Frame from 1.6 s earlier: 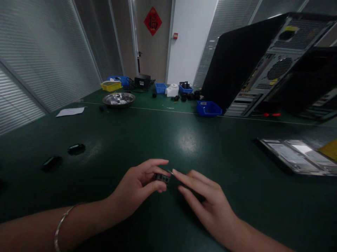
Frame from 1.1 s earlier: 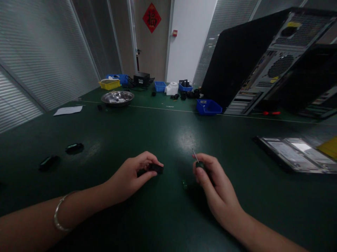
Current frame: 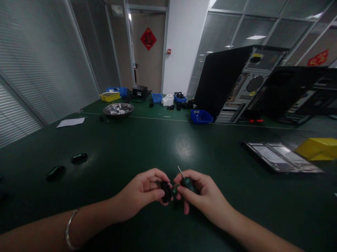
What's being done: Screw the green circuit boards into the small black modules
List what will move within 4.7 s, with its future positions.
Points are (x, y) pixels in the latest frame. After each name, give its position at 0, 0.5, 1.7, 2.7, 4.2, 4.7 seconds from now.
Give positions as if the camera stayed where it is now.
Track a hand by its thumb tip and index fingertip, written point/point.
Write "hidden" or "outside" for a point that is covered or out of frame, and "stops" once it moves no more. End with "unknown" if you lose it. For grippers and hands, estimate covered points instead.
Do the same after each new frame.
green-handled screwdriver: (187, 183) (186, 191) (185, 189) (184, 189) stops
small black module: (166, 191) (169, 196) (62, 146) hidden (52, 157) (53, 157)
left hand: (169, 195)/(170, 185) (174, 196)/(177, 186) (69, 147)/(69, 141) unknown
right hand: (175, 186)/(174, 184) (172, 196)/(171, 192) (173, 191)/(174, 195) (174, 192)/(173, 195) (175, 191)/(172, 193) (174, 191)/(171, 192)

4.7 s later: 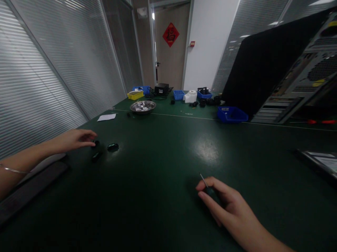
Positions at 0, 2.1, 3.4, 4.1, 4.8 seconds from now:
green-handled screwdriver: (211, 192) (220, 193) (207, 200) (209, 200) (219, 199)
small black module: (113, 147) (113, 147) (181, 195) (183, 194) (184, 193)
small green circuit board: (112, 145) (112, 145) (182, 195) (183, 194) (183, 191)
left hand: (96, 144)/(98, 138) (98, 133)/(95, 136) (185, 202)/(189, 195) (187, 202)/(191, 194) (187, 201)/(185, 190)
right hand: (200, 194)/(196, 194) (216, 195)/(205, 183) (209, 205)/(193, 196) (209, 207)/(196, 198) (215, 205)/(206, 191)

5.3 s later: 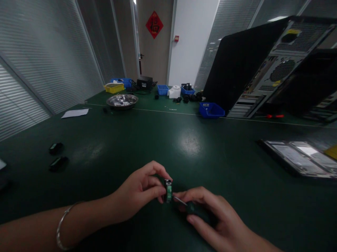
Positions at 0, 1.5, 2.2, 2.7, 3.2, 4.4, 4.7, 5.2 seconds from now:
green-handled screwdriver: (195, 210) (191, 204) (193, 199) (193, 213) (194, 214) (191, 207) (198, 192) (186, 212)
small black module: (168, 191) (166, 194) (164, 187) (166, 190) (166, 188) (166, 197) (166, 189) (163, 182)
small green circuit board: (169, 192) (166, 194) (164, 187) (167, 188) (167, 188) (171, 201) (169, 213) (169, 213)
left hand: (167, 191)/(169, 179) (171, 205)/(173, 194) (166, 195)/(169, 186) (167, 188)/(165, 181) (168, 198)/(174, 188) (169, 205)/(177, 197) (166, 196)/(174, 187) (164, 189)/(169, 181)
right hand: (190, 219)/(180, 203) (188, 209)/(173, 197) (190, 203)/(177, 195) (190, 223)/(175, 204) (191, 221)/(176, 207) (189, 214)/(173, 205) (196, 198)/(186, 189) (175, 223)/(171, 211)

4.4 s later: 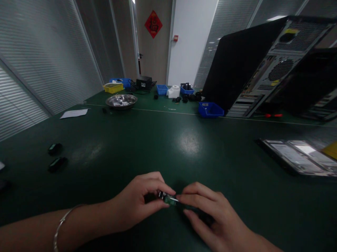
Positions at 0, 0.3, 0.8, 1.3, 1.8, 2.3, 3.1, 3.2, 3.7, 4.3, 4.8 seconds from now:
green-handled screwdriver: (191, 206) (197, 191) (186, 211) (186, 206) (182, 191) (183, 196) (187, 208) (186, 213) (185, 219) stops
small black module: (165, 197) (166, 189) (163, 182) (164, 194) (161, 190) (163, 192) (130, 157) (108, 146) (85, 143) stops
small green circuit board: (170, 201) (168, 212) (168, 212) (167, 202) (166, 192) (150, 176) (130, 157) (108, 145) (84, 141) stops
left hand: (168, 204)/(176, 196) (166, 196)/(173, 186) (163, 189)/(168, 181) (163, 200)/(171, 196) (164, 202)/(171, 196) (164, 202)/(170, 196) (129, 162)/(133, 156) (108, 150)/(111, 144) (80, 142)/(79, 136) (47, 170)/(55, 159) (47, 169)/(58, 161)
right hand: (189, 213)/(172, 205) (196, 197)/(185, 188) (175, 222)/(170, 210) (180, 208)/(171, 209) (174, 193)/(168, 193) (178, 198)/(170, 198) (185, 209)/(167, 200) (184, 214)/(166, 207) (182, 221)/(166, 221) stops

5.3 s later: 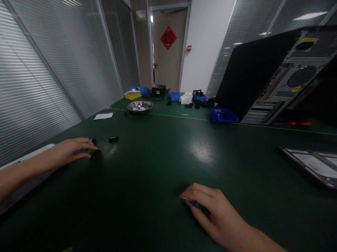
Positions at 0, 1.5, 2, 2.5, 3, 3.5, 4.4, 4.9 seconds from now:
green-handled screwdriver: (196, 204) (196, 203) (195, 203) (196, 203) (195, 203) (195, 203) (197, 200) (197, 185)
small black module: (95, 153) (96, 152) (96, 151) (96, 151) (96, 151) (97, 151) (136, 154) (177, 177)
left hand: (92, 155)/(98, 151) (93, 153)/(96, 150) (92, 151)/(95, 148) (92, 150)/(96, 149) (93, 151)/(97, 149) (93, 153)/(95, 150) (132, 159)/(134, 157) (170, 181)/(176, 184)
right hand: (190, 204)/(178, 202) (191, 203)/(178, 202) (191, 204)/(179, 203) (190, 203)/(178, 201) (191, 203)/(179, 202) (191, 203)/(179, 202) (191, 202)/(179, 192) (195, 190)/(185, 180)

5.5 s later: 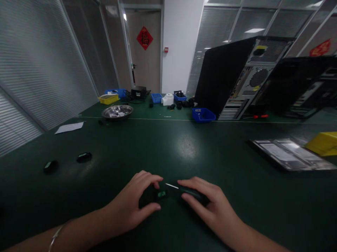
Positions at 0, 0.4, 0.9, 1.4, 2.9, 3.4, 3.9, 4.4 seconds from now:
small black module: (161, 194) (160, 191) (158, 185) (159, 188) (160, 198) (158, 185) (159, 187) (159, 193)
left hand: (155, 206)/(163, 185) (153, 194)/(160, 189) (153, 189)/(158, 184) (153, 192)/(160, 186) (151, 198)/(166, 193) (153, 190)/(158, 185) (154, 192)/(160, 186) (158, 200)/(151, 202)

